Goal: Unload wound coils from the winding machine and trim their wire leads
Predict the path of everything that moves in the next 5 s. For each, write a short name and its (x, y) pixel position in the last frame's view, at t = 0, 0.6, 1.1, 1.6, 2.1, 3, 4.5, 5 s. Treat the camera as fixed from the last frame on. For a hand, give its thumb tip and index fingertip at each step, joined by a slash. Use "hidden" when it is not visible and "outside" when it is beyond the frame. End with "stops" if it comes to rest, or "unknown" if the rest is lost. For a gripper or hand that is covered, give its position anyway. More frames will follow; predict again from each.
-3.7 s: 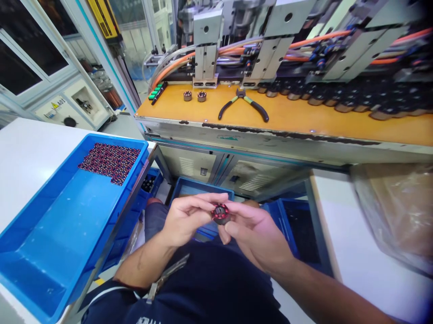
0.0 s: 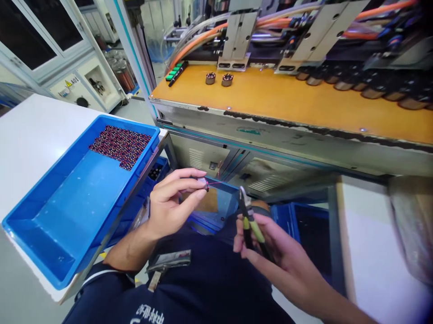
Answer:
wound stator coil: (203, 184) (206, 189) (209, 190) (209, 191) (208, 194) (209, 198) (114, 203) (111, 171)
green and black cutting pliers: (250, 225) (232, 223) (236, 225) (236, 227) (248, 222) (237, 226) hidden hidden
left hand: (203, 195)/(208, 187) (207, 200)/(212, 191) (210, 201)/(216, 193) (210, 203)/(216, 195) (211, 207)/(197, 188) (206, 212)/(198, 186) (109, 201)/(119, 196) (116, 165)/(116, 164)
right hand: (247, 247)/(237, 220) (241, 254)/(220, 214) (240, 251)/(229, 216) (240, 250)/(224, 219) (249, 255)/(239, 214) (244, 259)/(231, 219) unknown

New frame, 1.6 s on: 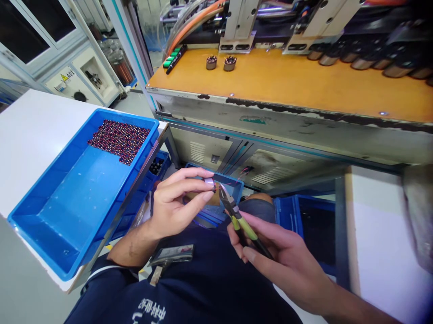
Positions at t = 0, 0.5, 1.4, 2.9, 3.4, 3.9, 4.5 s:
wound stator coil: (209, 184) (208, 187) (209, 192) (113, 198) (111, 166) (109, 161) hidden
green and black cutting pliers: (237, 221) (250, 216) (239, 220) hidden hidden (275, 74) (281, 65)
left hand: (211, 197)/(216, 189) (211, 201)/(195, 182) (206, 206)/(197, 180) (108, 197)/(118, 191) (116, 161)/(115, 160) (118, 157)/(113, 153) (184, 69)/(180, 56)
right hand: (242, 245)/(225, 213) (251, 249)/(241, 207) (246, 253)/(232, 213) unknown

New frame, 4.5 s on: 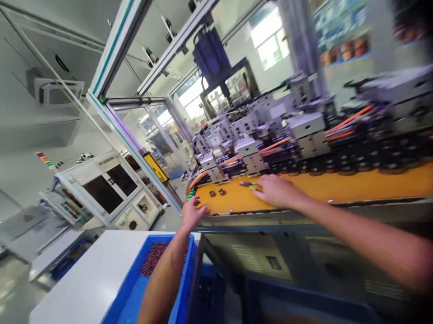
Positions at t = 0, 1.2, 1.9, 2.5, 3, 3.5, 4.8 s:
wound stator coil: (212, 193) (239, 287) (253, 299) (272, 319) outside outside outside
left hand: (201, 200)/(197, 194) (246, 302)/(212, 256) (260, 319)/(221, 266) outside/(260, 302) outside/(269, 312) outside outside/(270, 321)
right hand: (247, 189)/(252, 186) (278, 322)/outside (262, 300)/(278, 322) (270, 308)/outside (275, 312)/outside outside outside

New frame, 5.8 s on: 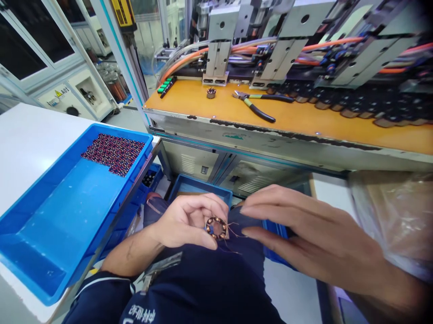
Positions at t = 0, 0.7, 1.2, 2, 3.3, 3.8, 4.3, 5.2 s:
wound stator coil: (216, 228) (219, 225) (222, 212) (227, 213) (217, 211) (220, 210) (219, 203) (221, 202)
left hand: (220, 261)/(225, 223) (223, 253)/(228, 217) (221, 226)/(222, 211) (226, 226)/(228, 210) (215, 217)/(221, 210) (210, 201)/(224, 204) (213, 227)/(192, 209) (227, 217)/(210, 201)
right hand: (247, 228)/(243, 219) (238, 224)/(231, 230) (239, 215)/(234, 220) (242, 217)/(238, 222) (230, 214)/(227, 216) (236, 205)/(231, 207) (238, 197)/(235, 204) (240, 200)/(238, 208)

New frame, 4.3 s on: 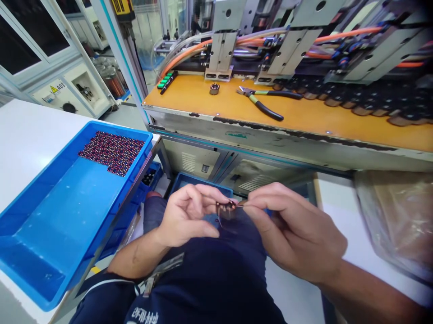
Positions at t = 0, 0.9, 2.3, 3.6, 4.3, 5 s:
wound stator coil: (226, 210) (228, 208) (230, 207) (216, 208) (193, 190) (207, 187)
green and black cutting pliers: (257, 96) (257, 96) (257, 96) (257, 96) (263, 111) (242, 228)
left hand: (222, 237)/(197, 215) (235, 225)/(216, 207) (240, 220)/(241, 199) (217, 220)/(224, 214) (197, 202)/(199, 196) (210, 198)/(212, 191)
right hand: (247, 203)/(245, 211) (249, 206)/(248, 215) (232, 218)/(238, 210) (238, 187)/(242, 201) (248, 127)/(262, 113) (244, 255)/(231, 216)

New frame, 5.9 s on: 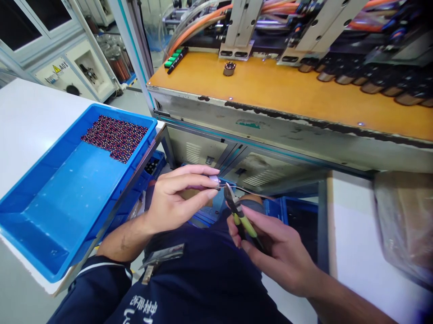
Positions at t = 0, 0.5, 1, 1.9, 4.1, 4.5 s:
wound stator coil: (214, 182) (212, 187) (212, 190) (209, 193) (99, 159) hidden
green and black cutting pliers: (242, 220) (250, 216) (243, 224) (238, 224) hidden (264, 78)
left hand: (217, 194)/(222, 188) (212, 203)/(203, 185) (205, 204)/(202, 181) (206, 208)/(204, 181) (106, 150)/(105, 148) (110, 143)/(100, 131)
right hand: (240, 238)/(230, 206) (243, 233)/(235, 206) (251, 252)/(241, 212) (247, 248)/(231, 212) unknown

